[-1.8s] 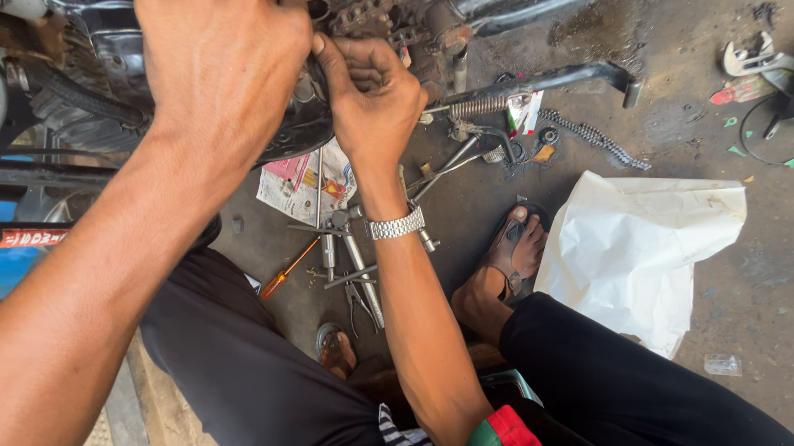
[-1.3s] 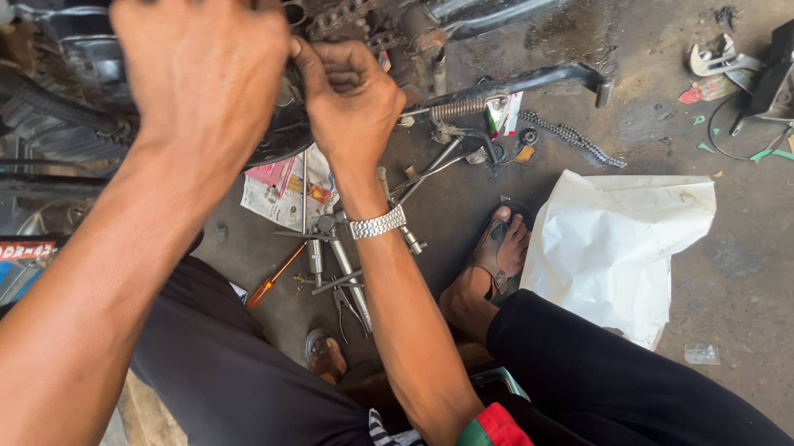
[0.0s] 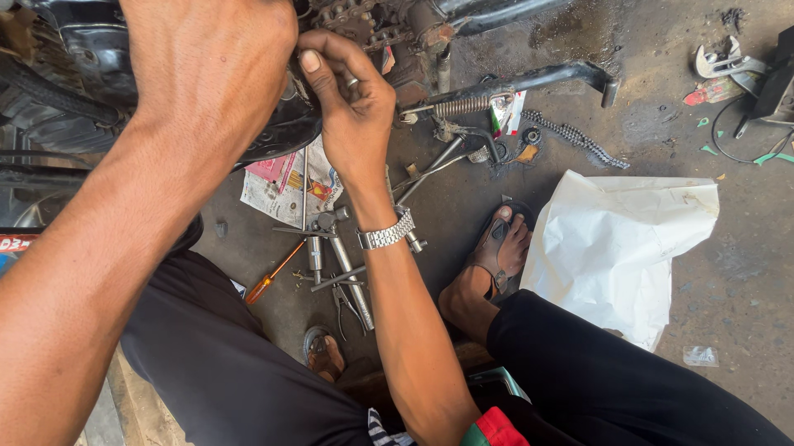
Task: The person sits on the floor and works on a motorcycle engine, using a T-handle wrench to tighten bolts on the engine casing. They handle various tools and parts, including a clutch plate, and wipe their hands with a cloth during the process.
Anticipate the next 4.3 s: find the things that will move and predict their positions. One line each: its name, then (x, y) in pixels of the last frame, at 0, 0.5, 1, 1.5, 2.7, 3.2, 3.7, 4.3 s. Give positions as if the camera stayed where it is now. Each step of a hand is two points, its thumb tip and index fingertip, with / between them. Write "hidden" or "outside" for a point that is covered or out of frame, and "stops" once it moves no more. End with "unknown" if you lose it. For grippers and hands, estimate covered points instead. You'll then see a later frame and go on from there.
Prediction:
left hand: (246, 26)/(245, 25) (261, 33)/(249, 26) (253, 34)/(250, 29) (253, 34)/(251, 31) (254, 32)/(247, 36) (257, 34)/(249, 36) (252, 26)/(248, 31) (247, 19)/(243, 34)
right hand: (304, 58)/(303, 42) (303, 46)/(303, 34) (303, 42)/(309, 25) (295, 46)/(305, 30) (295, 44)/(296, 36) (298, 50)/(302, 25) (299, 55)/(306, 32) (300, 50)/(307, 31)

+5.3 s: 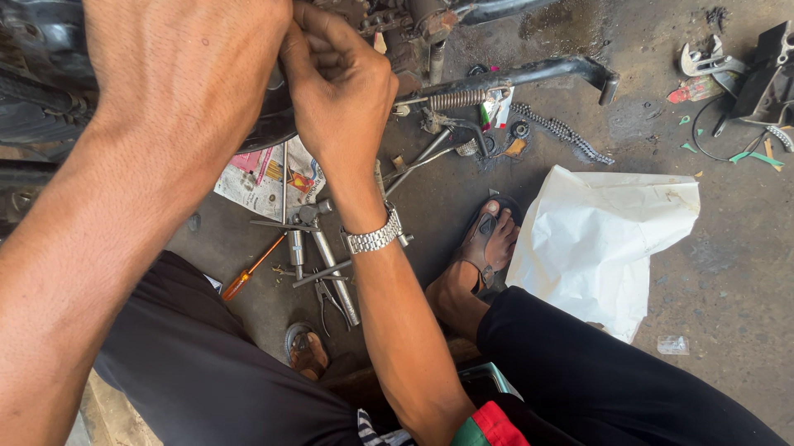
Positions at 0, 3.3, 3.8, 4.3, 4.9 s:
right hand: (288, 28)/(296, 5) (285, 33)/(288, 26) (285, 49)/(289, 38) (284, 43)/(283, 35) (278, 44)/(277, 37)

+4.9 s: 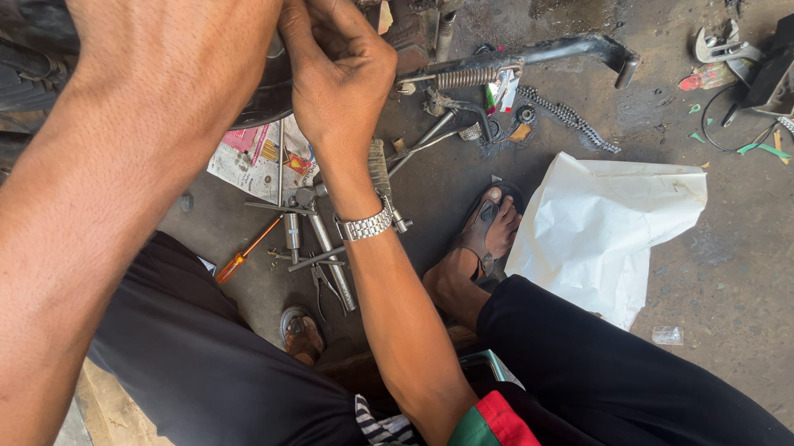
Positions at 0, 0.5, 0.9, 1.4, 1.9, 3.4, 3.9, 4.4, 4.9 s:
black and white striped cloth: (380, 426) (380, 426) (380, 426) (380, 426) (380, 426) outside outside (375, 439) (375, 414)
right hand: (288, 4)/outside (287, 8)/outside (339, 4)/outside outside/(388, 4) outside outside (747, 30)/(741, 28) (739, 18)/(751, 8) (624, 248)/(623, 209)

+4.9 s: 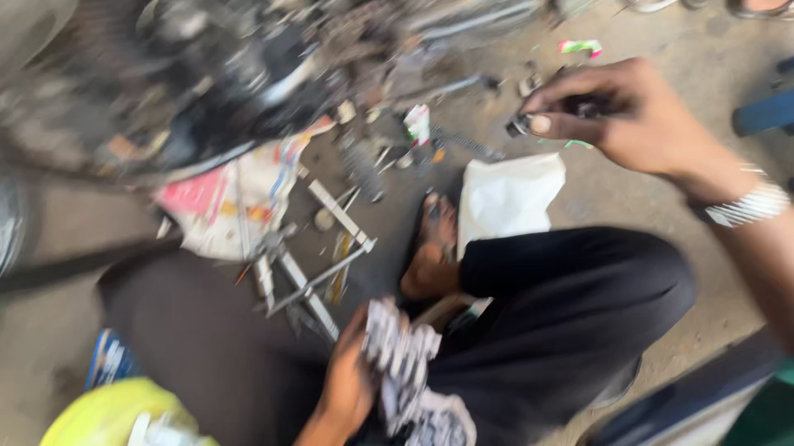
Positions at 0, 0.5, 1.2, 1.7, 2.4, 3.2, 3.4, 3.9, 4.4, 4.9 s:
black and white striped cloth: (407, 372) (379, 410) (373, 399) (388, 369) (352, 377) (314, 392) (324, 382) (323, 370) (334, 354) (338, 277)
small metal bolt: (519, 125) hidden hidden hidden hidden (340, 328) (324, 333) hidden hidden hidden
left hand: (366, 327)/(389, 303) (380, 326)/(378, 305) (358, 313)/(365, 287) (372, 292)/(377, 273) (324, 336)/(321, 304) (341, 341)/(337, 313) (322, 344)/(322, 316) (334, 355)/(322, 343) (341, 346)/(329, 335) (305, 317)/(298, 301)
right hand: (540, 127)/(533, 113) (383, 355)/(363, 337) (395, 339)/(381, 317) (399, 319)/(390, 304) (395, 269)/(402, 294) (344, 344)/(353, 326) (360, 337)/(361, 324) (355, 326)/(362, 317) (385, 335)/(366, 312) (333, 256)/(326, 247)

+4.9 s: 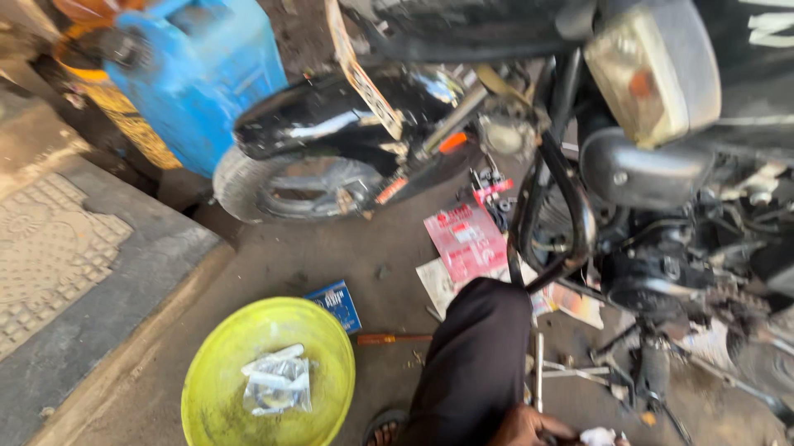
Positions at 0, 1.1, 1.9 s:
black and white striped cloth: (600, 439) outside outside
left hand: (582, 439)/(593, 425) outside/(604, 445) outside/(630, 442)
right hand: (540, 413)/(538, 401) outside outside

